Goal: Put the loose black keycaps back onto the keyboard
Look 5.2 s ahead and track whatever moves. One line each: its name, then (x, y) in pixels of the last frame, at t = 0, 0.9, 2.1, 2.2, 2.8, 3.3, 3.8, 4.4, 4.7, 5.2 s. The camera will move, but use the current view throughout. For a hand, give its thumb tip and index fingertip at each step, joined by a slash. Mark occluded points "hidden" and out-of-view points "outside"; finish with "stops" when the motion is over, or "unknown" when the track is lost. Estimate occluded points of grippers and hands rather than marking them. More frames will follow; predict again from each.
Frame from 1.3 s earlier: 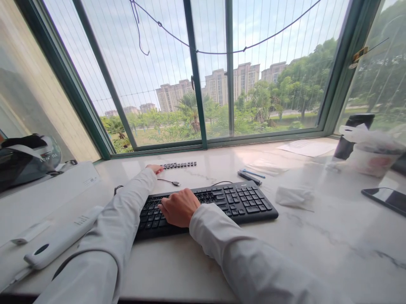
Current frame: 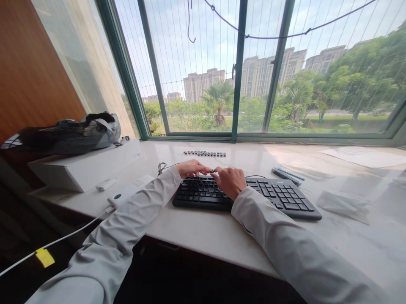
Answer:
black keycap: (212, 171) (205, 180) (202, 183) (203, 183) (202, 186) (202, 188) stops
left hand: (212, 171)/(209, 175) (202, 181)/(206, 178) (200, 187)/(203, 183) (200, 187)/(203, 183) (201, 187)/(200, 182) (202, 188)/(200, 185) stops
right hand: (212, 174)/(218, 173) (213, 177)/(214, 173) (209, 181)/(212, 185) (208, 183)/(211, 185) (206, 186)/(206, 187) (205, 188)/(208, 191) (204, 188)/(206, 189) (206, 188)/(209, 193) stops

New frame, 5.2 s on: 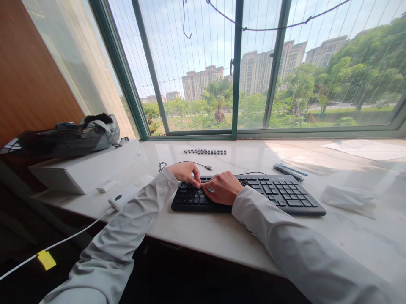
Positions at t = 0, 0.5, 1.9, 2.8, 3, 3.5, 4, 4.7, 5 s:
black keycap: hidden hidden hidden hidden hidden (203, 148) (215, 160) (213, 169) (206, 182)
left hand: (201, 188)/(199, 184) (199, 190)/(199, 180) (191, 160)/(188, 159) (198, 155)/(197, 155) (199, 154)/(198, 154) (202, 150)/(202, 149) (212, 165)/(213, 163) (205, 164)/(209, 165) (204, 168)/(205, 167)
right hand: (206, 187)/(210, 190) (204, 188)/(210, 191) (202, 185)/(208, 190) (205, 182)/(210, 186) (205, 183)/(210, 186) (211, 175)/(215, 179) (217, 166)/(224, 160) (215, 171)/(217, 168) (208, 183)/(208, 181)

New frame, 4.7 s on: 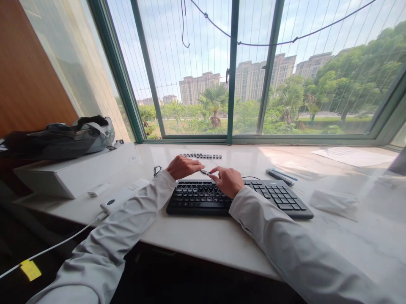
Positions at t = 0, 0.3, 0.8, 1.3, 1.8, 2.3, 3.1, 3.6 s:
black keycap: (208, 173) (201, 187) (201, 188) (200, 190) (201, 194) hidden hidden hidden
left hand: (200, 168)/(204, 169) (200, 172)/(200, 171) (201, 184)/(200, 184) (200, 191)/(198, 189) (201, 194)/(196, 187) (200, 175)/(193, 173) (194, 171)/(188, 168) (194, 172)/(189, 169)
right hand: (210, 175)/(212, 172) (203, 187)/(203, 185) (202, 190)/(202, 188) (202, 190)/(203, 190) (202, 192)/(210, 195) (206, 182)/(213, 187) (196, 193)/(195, 191) (195, 192)/(195, 190)

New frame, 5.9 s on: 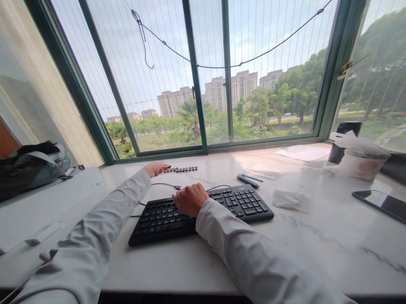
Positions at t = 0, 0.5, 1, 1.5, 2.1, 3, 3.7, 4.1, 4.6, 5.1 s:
black keycap: hidden (179, 185) (177, 188) (176, 195) (178, 198) (176, 208) (177, 206) (178, 206) (177, 208) (177, 209)
right hand: (174, 196)/(182, 200) (181, 188)/(188, 185) (179, 191)/(183, 183) (178, 198)/(180, 191) (179, 202)/(182, 195) (177, 209)/(180, 205) (178, 204)/(181, 204) (178, 204)/(181, 204) (176, 207)/(181, 205) (174, 208)/(181, 207)

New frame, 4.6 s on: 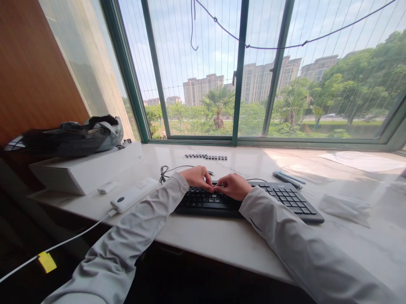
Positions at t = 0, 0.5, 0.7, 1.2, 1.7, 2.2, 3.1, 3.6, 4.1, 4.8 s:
left hand: (214, 192)/(212, 189) (213, 191)/(211, 189) (213, 193)/(209, 187) (212, 194)/(204, 182) (212, 194)/(205, 179) (210, 173)/(200, 170) (205, 172)/(200, 171) stops
right hand: (214, 189)/(216, 189) (212, 190)/(216, 190) (213, 189)/(217, 190) (213, 189)/(217, 192) (214, 190)/(217, 194) (222, 178)/(224, 179) (213, 186)/(215, 186) stops

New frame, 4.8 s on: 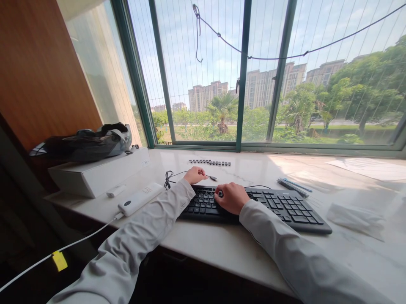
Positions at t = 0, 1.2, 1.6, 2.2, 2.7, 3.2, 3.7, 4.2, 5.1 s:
black keycap: hidden hidden hidden hidden hidden (213, 158) (226, 173) stops
left hand: (209, 178)/(204, 178) (204, 175)/(201, 176) (203, 169)/(200, 168) (211, 165)/(210, 165) (211, 163)/(209, 165) (213, 160)/(212, 160) (226, 175)/(225, 175) (225, 178)/(226, 176) (226, 180)/(226, 175)
right hand: (217, 193)/(217, 194) (216, 192)/(217, 193) (234, 186)/(235, 185) (235, 188)/(234, 185) (234, 187)/(234, 185) (234, 185)/(234, 185) (230, 179)/(233, 178) (227, 175)/(229, 177) (228, 177)/(226, 176)

